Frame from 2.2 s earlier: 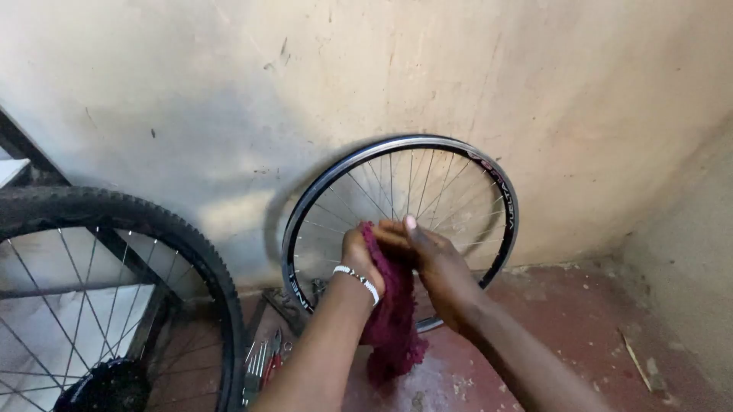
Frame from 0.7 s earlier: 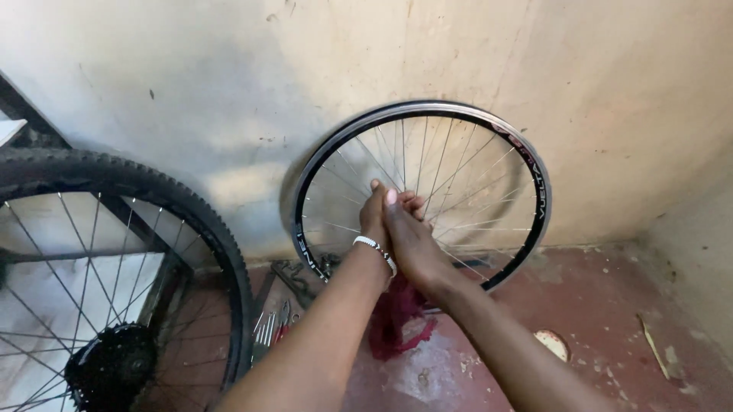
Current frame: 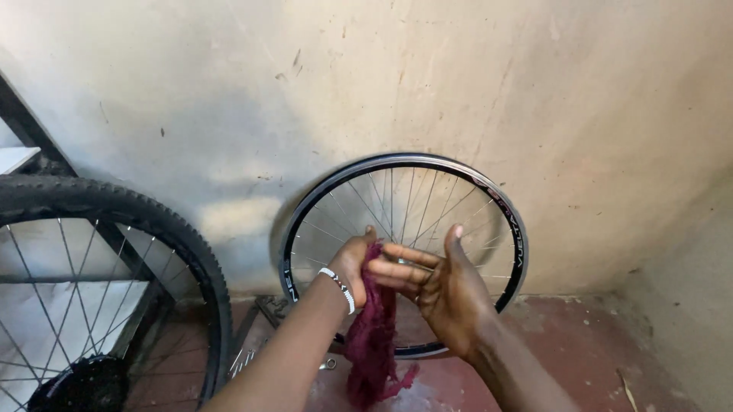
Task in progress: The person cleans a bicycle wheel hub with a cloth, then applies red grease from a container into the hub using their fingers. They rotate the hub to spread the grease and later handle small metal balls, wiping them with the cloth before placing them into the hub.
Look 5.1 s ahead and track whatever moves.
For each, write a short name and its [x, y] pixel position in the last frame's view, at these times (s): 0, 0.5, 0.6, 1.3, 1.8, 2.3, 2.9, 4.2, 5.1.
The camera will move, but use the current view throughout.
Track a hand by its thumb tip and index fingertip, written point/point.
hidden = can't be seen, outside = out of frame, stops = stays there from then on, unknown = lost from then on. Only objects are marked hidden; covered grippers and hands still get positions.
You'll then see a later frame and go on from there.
maroon cloth: [372, 338] [413, 347] [416, 361] [416, 352] [420, 349] [392, 350] [426, 343] [382, 335] [399, 335]
left hand: [365, 229]/[393, 251] [396, 241]/[428, 256] [395, 245]/[428, 258] [382, 239]/[421, 242] [403, 225]/[453, 235] [372, 230]/[421, 236] [325, 197]/[396, 197] [326, 223]/[376, 234] [337, 212]/[399, 244]
right hand: [470, 225]/[384, 248] [457, 210]/[412, 201] [429, 214]/[401, 202] [497, 203]/[428, 185] [420, 235]/[454, 211] [394, 275]/[381, 273] [423, 270]/[431, 269] [406, 282]/[389, 286] [387, 267]/[375, 248]

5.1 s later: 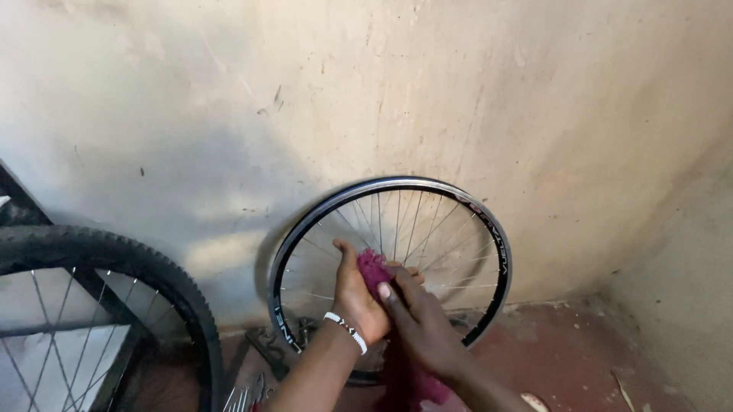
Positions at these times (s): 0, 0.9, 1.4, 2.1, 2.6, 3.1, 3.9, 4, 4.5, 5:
maroon cloth: [401, 360] [413, 396] [410, 399] [438, 386] [419, 373] [439, 363] [403, 360] [397, 370] [405, 393] [424, 381]
left hand: [330, 240]/[393, 267] [389, 250]/[431, 265] [416, 234]/[422, 248] [444, 248]/[473, 277] [387, 243]/[437, 266] [416, 245]/[453, 270] [401, 236]/[402, 252] [386, 223]/[394, 242] [400, 228]/[428, 246] [448, 293]/[442, 292]
right hand: [385, 293]/[370, 274] [413, 271]/[413, 297] [447, 266]/[429, 276] [455, 261]/[434, 273] [458, 258]/[448, 263] [450, 260]/[454, 276] [392, 270]/[377, 293] [389, 280]/[371, 302] [431, 271]/[420, 279] [439, 281]/[441, 292]

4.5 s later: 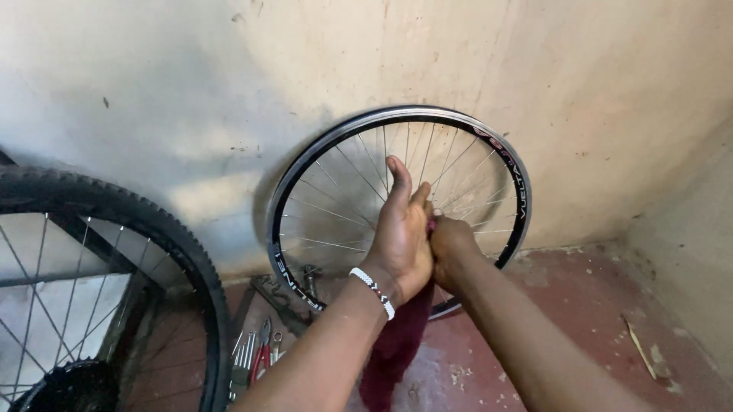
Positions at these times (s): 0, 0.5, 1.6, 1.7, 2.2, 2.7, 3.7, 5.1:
maroon cloth: [397, 338] [418, 327] [410, 366] stops
tan jar of red grease: hidden hidden outside outside hidden [411, 312] [293, 247] [265, 140]
left hand: [389, 151]/[424, 181] [446, 234]/[439, 235] outside [340, 400]/outside [321, 275]/[358, 297] [380, 223]/[397, 231] [309, 203]/[329, 211] [229, 118]/[275, 126]
right hand: [428, 212]/[416, 223] [437, 225]/[439, 238] outside [414, 406]/outside [430, 396]/[420, 389] [405, 343]/[398, 320] [378, 288]/[369, 268] [387, 261]/[392, 243]

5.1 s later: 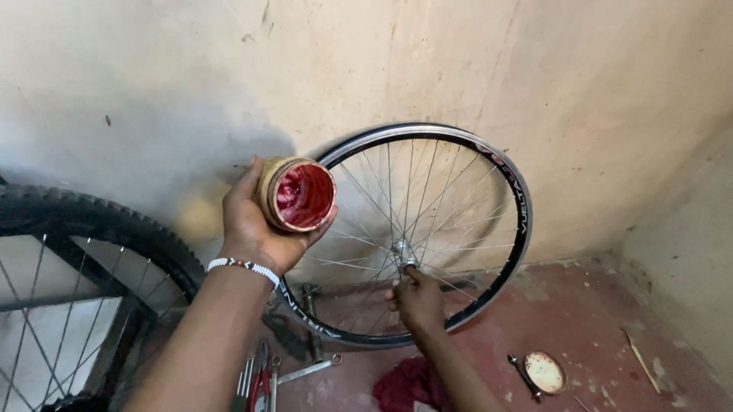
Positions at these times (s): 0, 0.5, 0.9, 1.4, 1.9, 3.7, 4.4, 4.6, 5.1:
maroon cloth: [410, 386] [410, 386] [410, 386] [410, 386] [410, 386] [237, 388] [263, 379] hidden hidden
black and silver bicycle wheel without tire: [402, 243] [402, 243] [402, 243] [402, 243] [402, 243] [402, 243] [404, 238] [392, 237] [386, 220]
tan jar of red grease: [295, 195] [324, 221] [400, 295] [397, 367] hidden [433, 376] stops
left hand: [250, 160]/[293, 163] [290, 180]/[331, 194] [370, 244]/[386, 257] [389, 339]/[386, 356] unknown
right hand: [402, 287]/[405, 267] [430, 266]/[417, 272] [432, 248]/[427, 260] [434, 315]/[430, 306] [427, 309]/[423, 296] [485, 323]/[497, 326] [474, 340]/[471, 319] [472, 376]/[475, 361] [583, 262]/[596, 240]

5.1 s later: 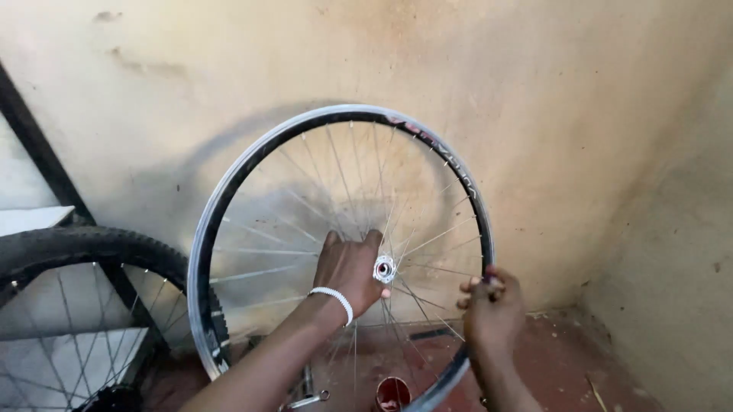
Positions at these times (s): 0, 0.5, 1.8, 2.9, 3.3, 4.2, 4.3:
black and silver bicycle wheel without tire: [349, 261] [344, 296] [338, 272] [353, 270] [367, 279] [416, 293] [416, 297]
left hand: [380, 296]/[374, 252] [376, 329]/[356, 272] [366, 299]/[359, 254] [365, 290]/[374, 267] [373, 296]/[385, 276] [402, 277]/[402, 261] [411, 279]/[405, 268]
right hand: [477, 292]/[487, 278] [404, 314]/[380, 263] [389, 313]/[367, 280] [396, 326]/[380, 281] [430, 306]/[428, 276] [465, 242]/[495, 223] [446, 235]/[474, 213]

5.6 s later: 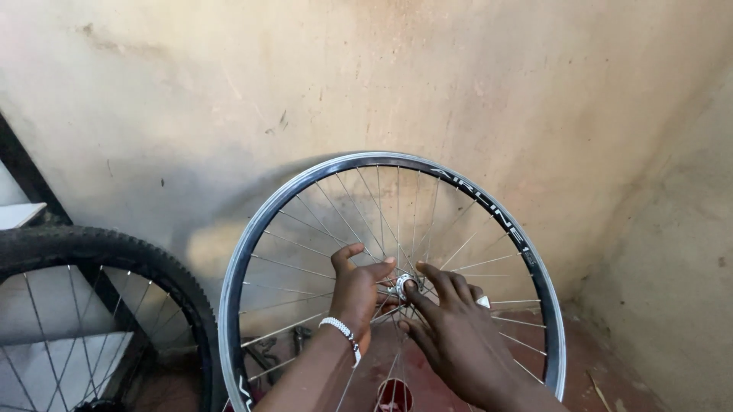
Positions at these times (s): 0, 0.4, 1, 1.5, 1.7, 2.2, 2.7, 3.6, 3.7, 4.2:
left hand: [387, 265]/[363, 248] [382, 269]/[357, 249] [385, 267]/[371, 264] [382, 266]/[380, 271] [384, 264]/[379, 269] [374, 241]/[382, 264] [364, 238]/[378, 263] stops
right hand: [404, 323]/[408, 292] [401, 310]/[400, 294] [429, 321]/[410, 287] [411, 327]/[399, 296] [424, 320]/[411, 277] [431, 322]/[421, 259] [443, 317]/[425, 256] [450, 316]/[438, 255] [451, 323]/[433, 261] [448, 335]/[443, 279]

